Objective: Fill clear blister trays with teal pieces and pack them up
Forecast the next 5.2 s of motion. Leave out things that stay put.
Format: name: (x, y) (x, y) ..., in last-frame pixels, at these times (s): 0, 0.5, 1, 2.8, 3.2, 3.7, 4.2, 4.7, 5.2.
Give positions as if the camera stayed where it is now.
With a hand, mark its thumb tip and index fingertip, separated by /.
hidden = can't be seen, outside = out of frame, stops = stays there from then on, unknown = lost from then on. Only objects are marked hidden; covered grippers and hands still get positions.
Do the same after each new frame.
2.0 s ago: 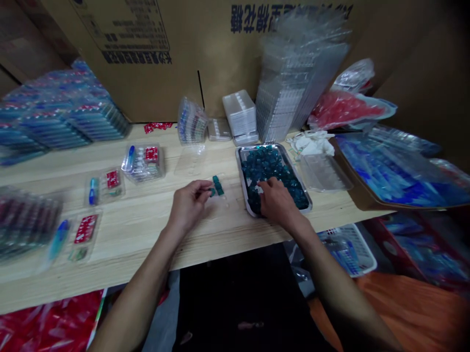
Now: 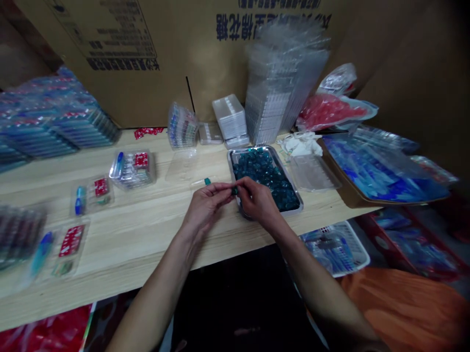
clear blister tray: (181, 165) (181, 165) (181, 165) (182, 162) (197, 171) (214, 202) (206, 207) stops
teal piece: (235, 191) (204, 196) (208, 200) hidden hidden (135, 228) stops
teal piece: hidden hidden hidden hidden hidden hidden hidden (240, 179) (231, 189)
left hand: (232, 191)/(229, 186) (203, 199)/(202, 190) (207, 202)/(209, 194) (185, 180)/(196, 168) (177, 151)/(184, 148) (216, 207)/(218, 200) (256, 174)/(254, 173) (237, 180)/(236, 175) (232, 191)/(233, 183)
right hand: (241, 188)/(234, 187) (227, 211)/(217, 206) (230, 200)/(221, 199) (244, 261)/(220, 241) (270, 184)/(266, 177) (264, 185)/(264, 179) (253, 180)/(251, 175) (254, 181)/(247, 175) (237, 190)/(232, 188)

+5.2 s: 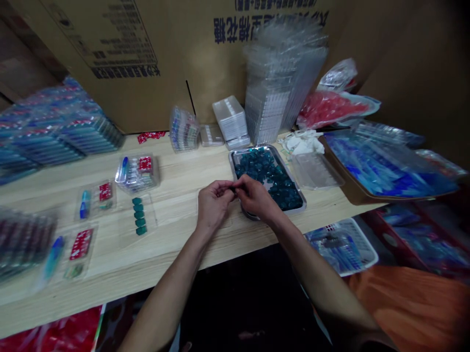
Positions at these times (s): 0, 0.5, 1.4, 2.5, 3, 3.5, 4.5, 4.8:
teal piece: (234, 190) (228, 199) (202, 188) hidden hidden hidden (209, 191) (209, 191)
teal piece: hidden hidden hidden hidden (252, 166) (234, 181) (206, 193) (210, 196)
left hand: (235, 192)/(235, 184) (226, 201)/(234, 191) (201, 189)/(204, 185) (235, 174)/(241, 174) (250, 166)/(251, 163) (236, 183)/(234, 178) (206, 194)/(203, 189) (206, 199)/(211, 198)
right hand: (239, 190)/(234, 188) (236, 196)/(232, 196) (225, 236)/(212, 225) (261, 182)/(256, 179) (259, 174)/(255, 167) (236, 186)/(235, 185) (224, 201)/(219, 202) (228, 238)/(212, 223)

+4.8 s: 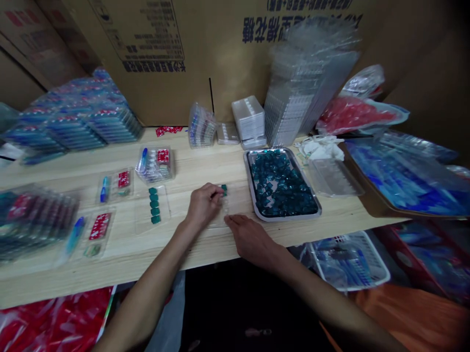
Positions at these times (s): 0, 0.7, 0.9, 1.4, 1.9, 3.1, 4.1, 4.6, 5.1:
teal piece: hidden hidden hidden (270, 176) (251, 177) (240, 187) (238, 190) (224, 199) (225, 199)
left hand: (219, 195)/(224, 194) (219, 201)/(226, 195) (222, 193)/(225, 189) (273, 181)/(273, 176) (253, 177)/(250, 173) (240, 188)/(241, 181) (238, 187)/(239, 185) (221, 200)/(227, 200) (227, 194)/(233, 191)
right hand: (239, 236)/(223, 220) (268, 193)/(260, 185) (271, 187)/(266, 181) (278, 178)/(269, 172) (254, 181)/(255, 180) (243, 189)/(241, 190) (242, 188)/(241, 190) (240, 237)/(224, 222) (255, 211)/(242, 204)

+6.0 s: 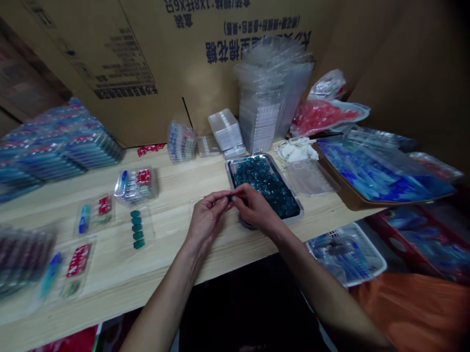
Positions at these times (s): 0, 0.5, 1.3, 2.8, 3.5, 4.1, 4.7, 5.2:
teal piece: (230, 198) (209, 214) (205, 223) (211, 219) (205, 222) (205, 220) (205, 218) (206, 214)
left hand: (231, 200)/(229, 194) (211, 211)/(213, 206) (205, 227)/(211, 226) (213, 220)/(212, 216) (210, 222)/(210, 215) (208, 231)/(212, 222) (206, 217)/(211, 215) (208, 219)/(213, 217)
right hand: (232, 198)/(232, 195) (221, 207)/(219, 209) (228, 250)/(213, 245) (231, 246)/(214, 243) (212, 224)/(210, 219) (213, 229)/(212, 226) (229, 247)/(215, 239) (229, 239)/(215, 233)

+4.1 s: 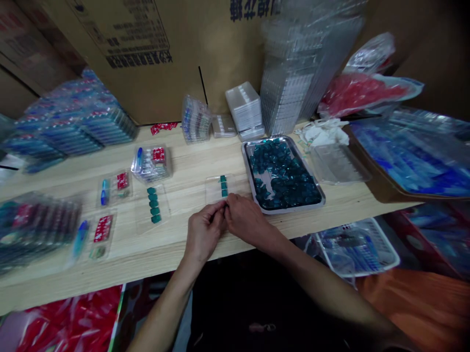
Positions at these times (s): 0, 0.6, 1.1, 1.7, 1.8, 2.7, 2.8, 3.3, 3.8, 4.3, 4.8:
teal piece: hidden hidden hidden hidden hidden (215, 188) (215, 194) (233, 201) (233, 200) (233, 201) hidden
left hand: (225, 210)/(228, 202) (222, 197)/(226, 196) (223, 199)/(228, 197) (257, 166)/(262, 166) (256, 164)/(262, 161) (217, 187)/(218, 182) (212, 194)/(217, 189) (230, 201)/(236, 201) (231, 200)/(238, 199) (227, 204)/(237, 198) (244, 231)/(240, 221)
right hand: (229, 209)/(227, 206) (244, 228)/(229, 219) (244, 220)/(229, 213) (274, 198)/(262, 195) (278, 199)/(266, 194) (242, 212)/(232, 211) (239, 228)/(230, 227) (238, 230)/(229, 227) (246, 222)/(234, 215) (249, 221)/(235, 213) (215, 195)/(216, 179)

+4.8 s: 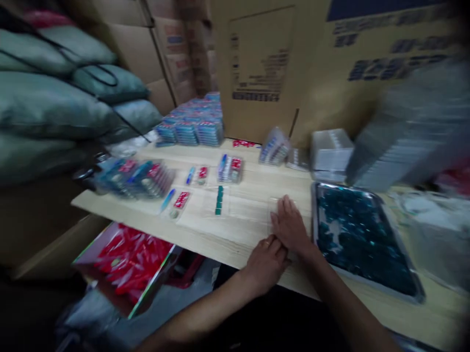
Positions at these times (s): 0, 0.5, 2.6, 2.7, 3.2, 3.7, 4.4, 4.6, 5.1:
clear blister tray: (279, 212) (279, 212) (279, 212) (279, 212) (279, 212) (269, 215) (265, 189) (256, 189) (235, 143)
teal piece: (283, 197) (283, 197) (283, 197) (283, 197) (283, 197) (283, 197) (259, 175) (254, 171) (234, 130)
teal piece: (283, 204) (283, 204) (283, 204) (283, 204) (283, 204) (283, 204) (263, 183) (255, 179) (233, 137)
teal piece: (283, 211) (283, 211) (283, 211) (283, 211) (283, 211) (283, 211) (267, 192) (257, 188) (232, 143)
teal piece: (283, 219) (283, 219) (283, 219) (283, 219) (283, 219) (283, 219) (263, 202) (256, 197) (231, 150)
teal piece: hidden hidden (281, 227) (281, 227) (281, 227) (281, 227) (264, 211) (259, 206) (230, 156)
left hand: (292, 263)/(290, 250) (284, 262)/(287, 257) (254, 251)/(257, 244) (255, 250)/(259, 244) (276, 229)/(269, 213) (266, 221)/(256, 209) (281, 194)/(265, 179) (257, 187)/(251, 177) (230, 142)/(224, 134)
right hand: (274, 214)/(279, 200) (276, 218)/(283, 203) (335, 323)/(329, 311) (324, 306)/(310, 295) (284, 240)/(283, 225) (285, 233)/(290, 222) (260, 229)/(263, 195) (268, 215)/(265, 190) (243, 143)/(243, 139)

